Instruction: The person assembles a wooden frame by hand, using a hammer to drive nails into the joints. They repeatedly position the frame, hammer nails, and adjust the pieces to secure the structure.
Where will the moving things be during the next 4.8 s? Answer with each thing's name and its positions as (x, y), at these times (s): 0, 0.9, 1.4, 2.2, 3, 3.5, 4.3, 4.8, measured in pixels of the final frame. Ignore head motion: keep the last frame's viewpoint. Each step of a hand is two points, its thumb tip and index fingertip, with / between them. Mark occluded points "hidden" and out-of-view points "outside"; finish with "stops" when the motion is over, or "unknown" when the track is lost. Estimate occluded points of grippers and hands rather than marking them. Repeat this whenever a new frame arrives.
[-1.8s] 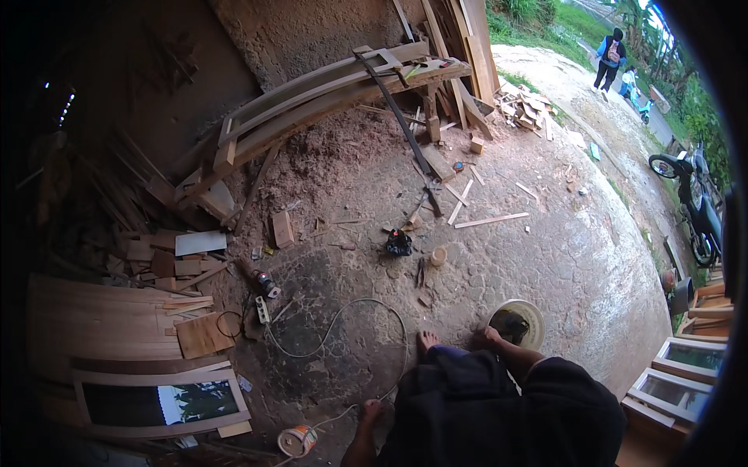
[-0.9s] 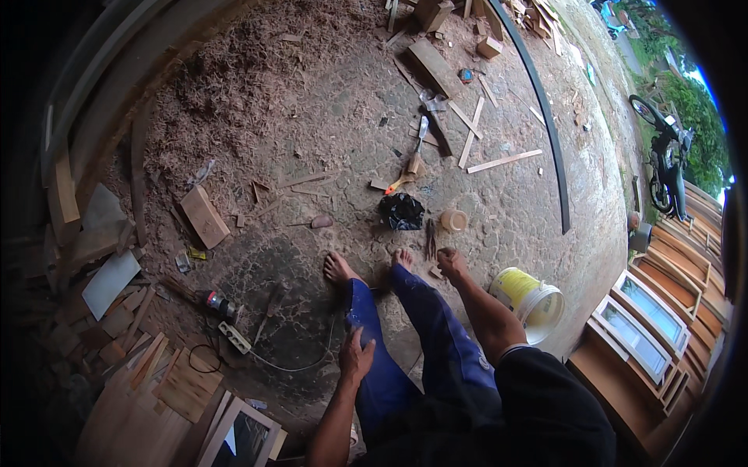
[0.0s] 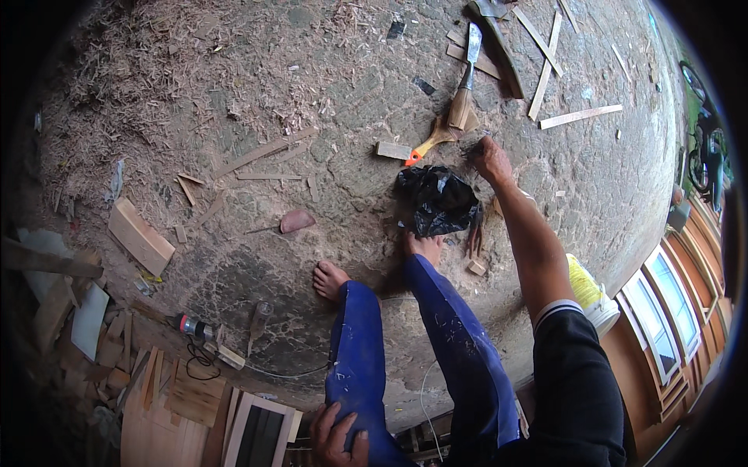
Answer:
handful of small nails: (477, 148) (501, 220) outside outside outside outside outside hidden
left hand: (359, 432)/(351, 416) (379, 396)/(371, 378) unknown
right hand: (470, 157)/(478, 147) (503, 201)/(500, 211) unknown

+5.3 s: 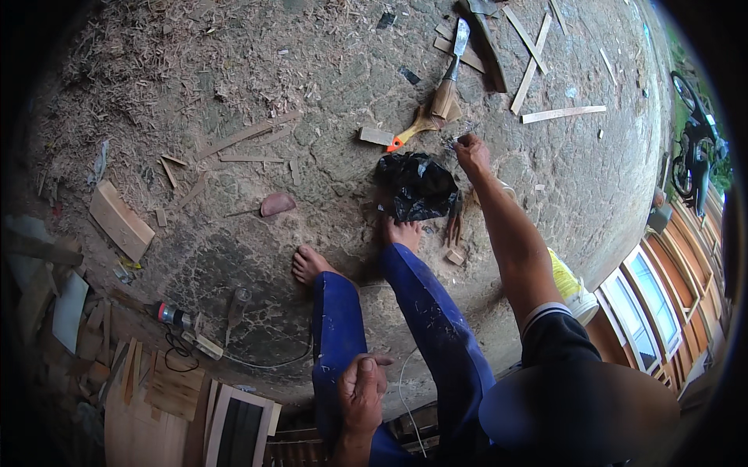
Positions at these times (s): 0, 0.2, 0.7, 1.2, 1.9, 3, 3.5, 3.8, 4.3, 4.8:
left hand: (367, 359)/(390, 368) (366, 358)/(387, 363) (380, 335)/(397, 335) unknown
right hand: (453, 142)/(459, 140) (451, 143)/(457, 142) (478, 157)/(478, 156) unknown

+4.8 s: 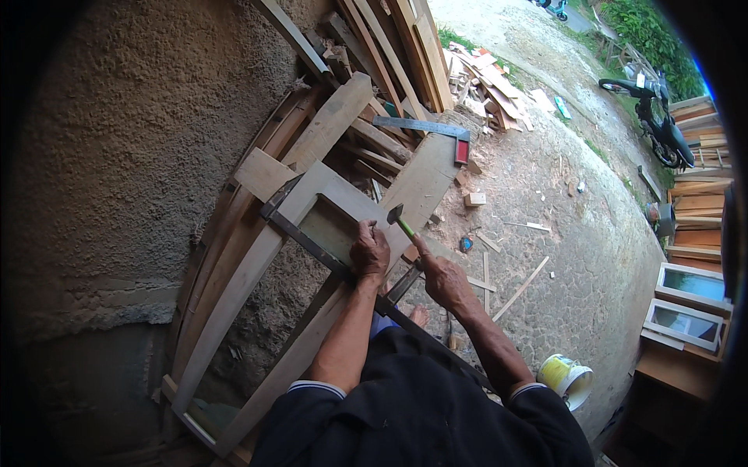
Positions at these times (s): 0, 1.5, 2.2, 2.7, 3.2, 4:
hammer with green handle: (404, 226) (406, 219) (409, 205) (402, 209) (405, 212) (443, 228)
left hand: (377, 227)/(372, 221) (394, 230)/(396, 235) (387, 243)/(396, 251) (383, 246)/(385, 253) (386, 249)/(386, 246) (377, 234)/(375, 231)
right hand: (433, 269)/(422, 234) (417, 265)/(405, 248) (399, 256)/(400, 251) (394, 253)/(397, 248) (397, 249)/(398, 249) (436, 268)/(437, 248)

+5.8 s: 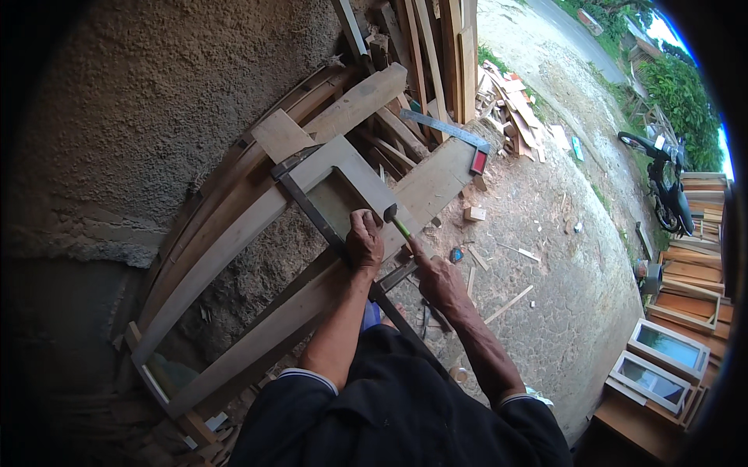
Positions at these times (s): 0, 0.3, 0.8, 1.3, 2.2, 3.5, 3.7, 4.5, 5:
hammer with green handle: (400, 226) (406, 222) (407, 223) (406, 227) (427, 191) (416, 211) (414, 223) stops
left hand: (369, 213)/(368, 214) (370, 211)/(369, 212) (372, 208)/(371, 210) (371, 207)/(371, 209) (374, 217)/(387, 225) (394, 219)/(392, 218) (394, 218)/(392, 216) (384, 215)/(381, 211) (383, 215)/(380, 213)
right hand: (428, 271)/(413, 235) (430, 267)/(417, 232) (430, 266)/(418, 233) (428, 270)/(417, 236) (410, 226)/(413, 227) (427, 254)/(428, 223) (434, 270)/(427, 237) stops

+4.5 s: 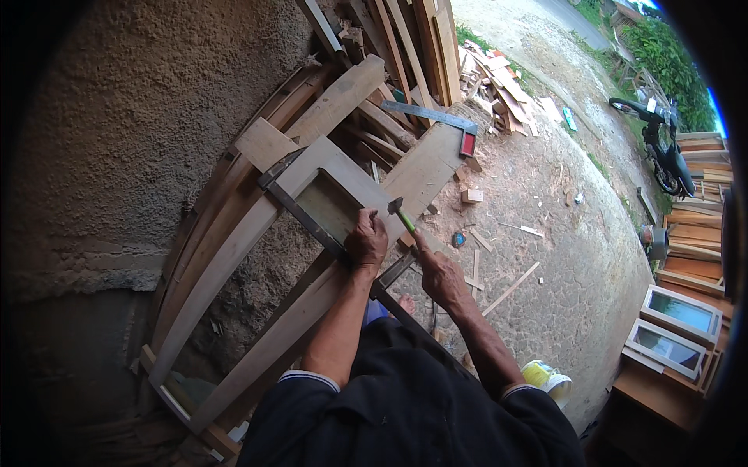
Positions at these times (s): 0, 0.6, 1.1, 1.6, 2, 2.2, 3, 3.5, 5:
hammer with green handle: (404, 219) (405, 224) (408, 223) (406, 194) (386, 178) (385, 172) (366, 151) (389, 161) (340, 150)
left hand: (377, 215)/(374, 211) (375, 215)/(372, 213) (376, 215)/(372, 213) (366, 215)/(365, 204) (366, 212)/(368, 197) (342, 203)/(362, 194) (334, 171)/(336, 173) (329, 159)/(329, 159) (310, 149)/(312, 152)
right hand: (428, 264)/(419, 230) (428, 269)/(418, 234) (430, 267)/(419, 234) (409, 243)/(401, 224) (382, 226)/(384, 220) (376, 214)/(379, 213) (359, 183)/(360, 178) (382, 197)/(383, 186) (368, 195)/(355, 158)

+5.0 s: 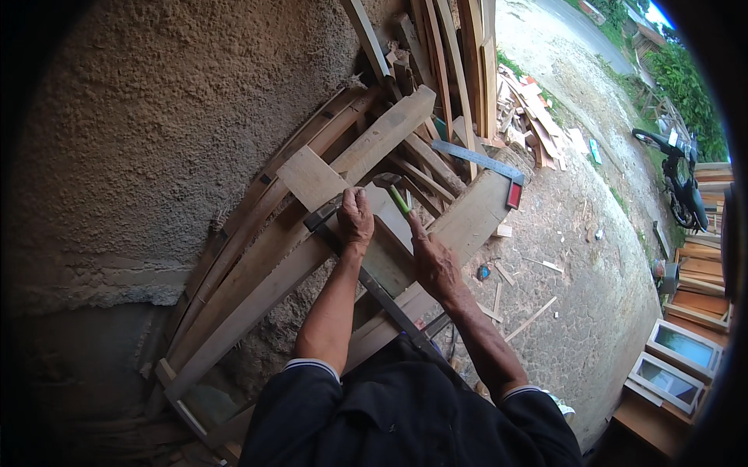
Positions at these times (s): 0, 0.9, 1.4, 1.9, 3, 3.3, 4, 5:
hammer with green handle: (397, 198) (397, 202) (405, 202) (400, 187) (422, 199) (414, 200) (393, 210) (394, 215)
left hand: (361, 189)/(361, 191) (363, 189)/(362, 192) (360, 194)/(360, 193) (380, 215)/(379, 200) (374, 209)/(371, 208) (374, 209)/(373, 207) (375, 208)/(374, 207) (360, 201)/(360, 203)
right hand: (422, 247)/(413, 210) (424, 246)/(412, 212) (423, 250)/(413, 218) (391, 230)/(394, 223) (415, 238)/(415, 224) (415, 245)/(414, 222) (419, 259)/(408, 224) (421, 256)/(409, 224)

